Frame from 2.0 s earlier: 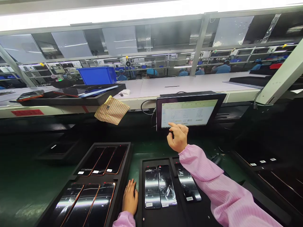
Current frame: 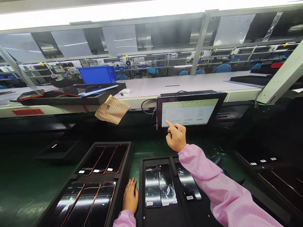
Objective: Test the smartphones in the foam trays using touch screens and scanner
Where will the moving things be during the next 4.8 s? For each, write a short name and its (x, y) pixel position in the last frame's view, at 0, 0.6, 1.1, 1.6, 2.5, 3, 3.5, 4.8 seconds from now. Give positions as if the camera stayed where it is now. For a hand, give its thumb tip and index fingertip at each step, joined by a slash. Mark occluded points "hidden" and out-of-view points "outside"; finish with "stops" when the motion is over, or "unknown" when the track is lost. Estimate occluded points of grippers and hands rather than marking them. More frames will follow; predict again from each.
right hand: (171, 134)/(167, 133) (170, 134)/(168, 134) (170, 134)/(167, 135) (172, 135)/(169, 137) (212, 111)/(213, 103) (213, 109)/(212, 101) (214, 110)/(214, 103) (191, 128)/(189, 123)

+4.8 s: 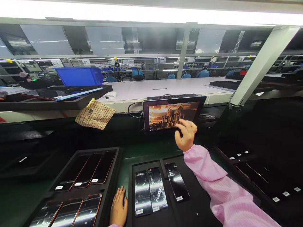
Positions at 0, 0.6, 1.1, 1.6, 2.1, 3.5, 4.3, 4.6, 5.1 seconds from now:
black foam tray with six orange-edged phones: (78, 194) (78, 194) (78, 194) (78, 194) (78, 194) (87, 196) (81, 198) (82, 198) (81, 195)
left hand: (124, 198)/(126, 190) (124, 199)/(126, 190) (124, 199)/(126, 190) (124, 199)/(126, 190) (125, 198)/(127, 191) outside outside/(59, 202) outside/(61, 201) outside/(75, 202)
right hand: (177, 131)/(175, 126) (157, 140)/(154, 131) (154, 133)/(152, 121) (156, 134)/(153, 124) (198, 184)/(202, 174) unknown

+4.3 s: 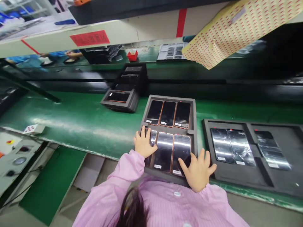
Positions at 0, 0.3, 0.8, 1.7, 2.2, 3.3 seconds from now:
left hand: (155, 145)/(150, 129) (154, 142)/(151, 128) (168, 149)/(165, 132) (171, 146)/(172, 131) (166, 132)/(167, 124) (160, 104)/(157, 98)
right hand: (181, 158)/(191, 154) (180, 152)/(190, 153) (176, 152)/(188, 142) (185, 161)/(193, 145) (185, 152)/(193, 140) (181, 112)/(188, 112)

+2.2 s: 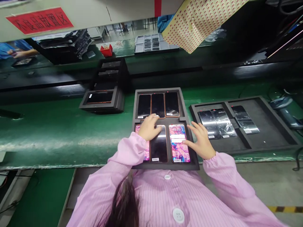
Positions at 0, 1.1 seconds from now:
left hand: (160, 125)/(159, 116) (148, 99)/(144, 92)
right hand: (181, 139)/(186, 126) (169, 102)/(176, 102)

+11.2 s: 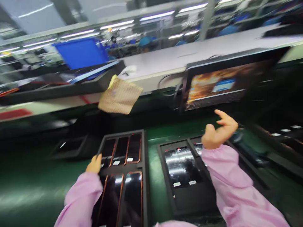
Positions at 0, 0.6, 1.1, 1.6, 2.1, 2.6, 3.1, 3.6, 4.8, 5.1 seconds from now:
left hand: (104, 156)/(100, 154) (117, 152)/(109, 146) (117, 151)/(110, 144) (130, 146)/(130, 138) (129, 147)/(130, 138) (93, 165)/(98, 157) (99, 169)/(107, 164) (101, 164)/(103, 154) (101, 160)/(106, 153) (100, 161)/(106, 156)
right hand: (208, 127)/(214, 127) (133, 151)/(141, 150) (137, 148)/(143, 147) (138, 149)/(144, 146) (137, 150)/(140, 147) (138, 161)/(135, 161) (130, 162)/(128, 158) (138, 159)/(138, 150) (138, 157)/(135, 157) (138, 156)/(137, 152)

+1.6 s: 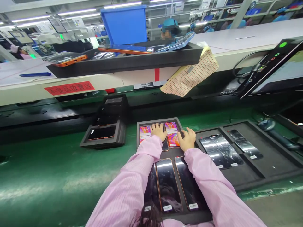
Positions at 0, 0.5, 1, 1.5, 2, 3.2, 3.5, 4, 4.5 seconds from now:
left hand: (165, 131)/(162, 125) (165, 132)/(163, 124) (134, 149)/(135, 141) (141, 152)/(146, 148) (141, 147)/(139, 139) (141, 144)/(142, 138) (140, 145)/(143, 141) (140, 145)/(141, 137) (140, 145)/(140, 138)
right hand: (178, 133)/(180, 132) (177, 135)/(178, 132) (180, 145)/(174, 145) (172, 145)/(166, 142) (179, 143)/(176, 136) (180, 141)/(174, 141) (178, 140)/(173, 137) (179, 141)/(173, 140) (166, 145)/(161, 144)

